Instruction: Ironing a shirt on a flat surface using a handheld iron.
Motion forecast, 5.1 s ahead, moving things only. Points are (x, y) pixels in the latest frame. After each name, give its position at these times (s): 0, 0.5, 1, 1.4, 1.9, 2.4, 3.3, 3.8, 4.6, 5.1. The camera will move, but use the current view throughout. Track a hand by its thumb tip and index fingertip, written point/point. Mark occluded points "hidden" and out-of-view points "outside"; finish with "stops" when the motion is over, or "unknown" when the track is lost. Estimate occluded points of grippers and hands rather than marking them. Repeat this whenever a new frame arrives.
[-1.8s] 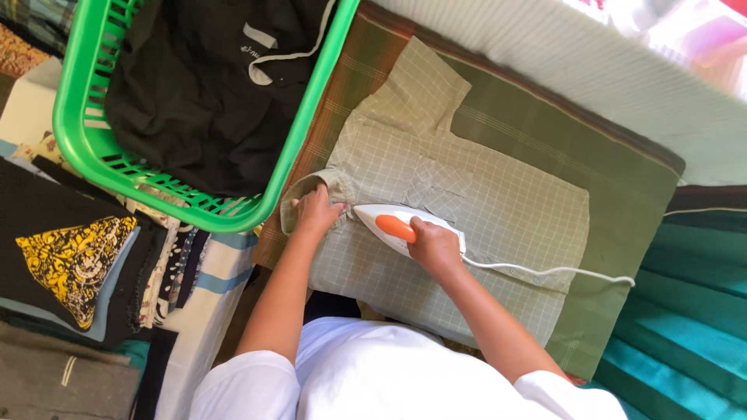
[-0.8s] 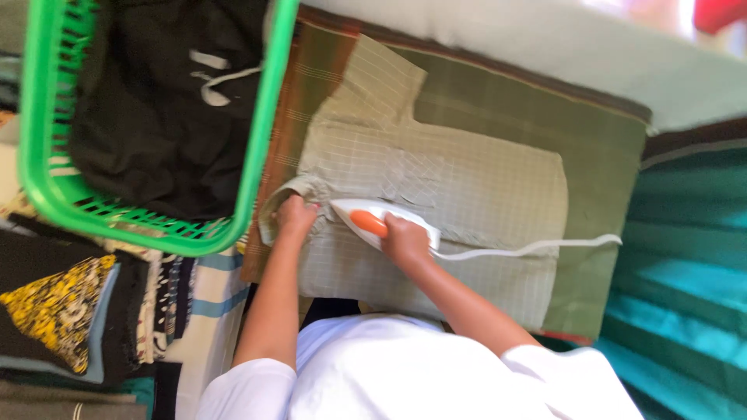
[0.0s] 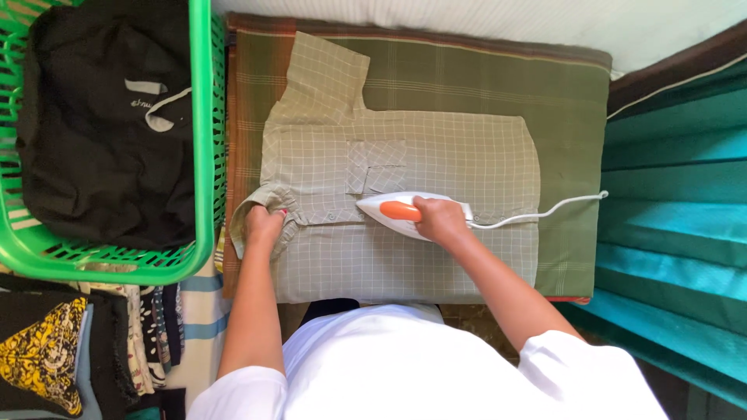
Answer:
white iron with orange handle: (411, 215) (435, 220) (483, 219) (523, 220) (516, 220) (380, 215) (425, 216) (524, 215) (494, 187) (499, 193)
right hand: (420, 219)/(419, 210) (443, 225)/(439, 213) (492, 229)/(486, 212) (532, 226)/(529, 214) (522, 226)/(524, 219) (387, 222)/(385, 213) (434, 224)/(429, 211) (536, 221)/(538, 212) (501, 198)/(494, 186) (506, 204)/(500, 194)

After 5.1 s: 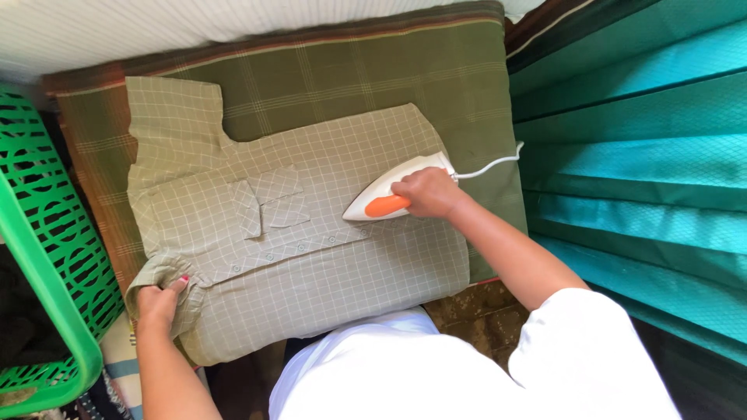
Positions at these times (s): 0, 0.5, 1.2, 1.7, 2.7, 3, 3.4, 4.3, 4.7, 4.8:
white iron with orange handle: (398, 194) (427, 154) (414, 143) (399, 160) (229, 201) (270, 171) (381, 147) (447, 156) (444, 78) (442, 64)
pale green checked shirt: (298, 224) (298, 226) (301, 225) (308, 220) (305, 204) (313, 211) (320, 219) (305, 213) (301, 218) (301, 218)
left hand: (190, 273)/(173, 286) (188, 279)/(173, 291) (189, 272)/(176, 286) (187, 266)/(175, 278) (175, 260)/(176, 268) (180, 262)/(182, 273) (192, 262)/(189, 273) (248, 289)/(212, 278) (315, 281)/(313, 258) (333, 335)/(381, 290)
right hand: (409, 202)/(398, 194) (437, 158)/(435, 146) (428, 147)/(421, 129) (413, 163)/(411, 153) (256, 198)/(253, 185) (296, 170)/(298, 157) (407, 147)/(406, 133) (455, 159)/(454, 147) (454, 67)/(461, 62) (450, 55)/(467, 41)

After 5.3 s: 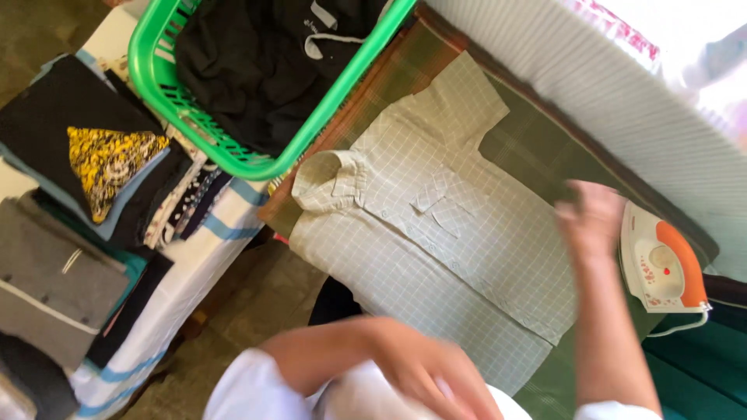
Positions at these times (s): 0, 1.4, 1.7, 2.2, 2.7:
pale green checked shirt: (441, 239) (464, 262) (554, 284) (683, 351) outside
left hand: (433, 370)/(479, 379) (352, 218)/(361, 218) (516, 154)/(532, 150) outside outside
right hand: (566, 205)/(569, 184) (623, 269)/(628, 257) outside outside unknown

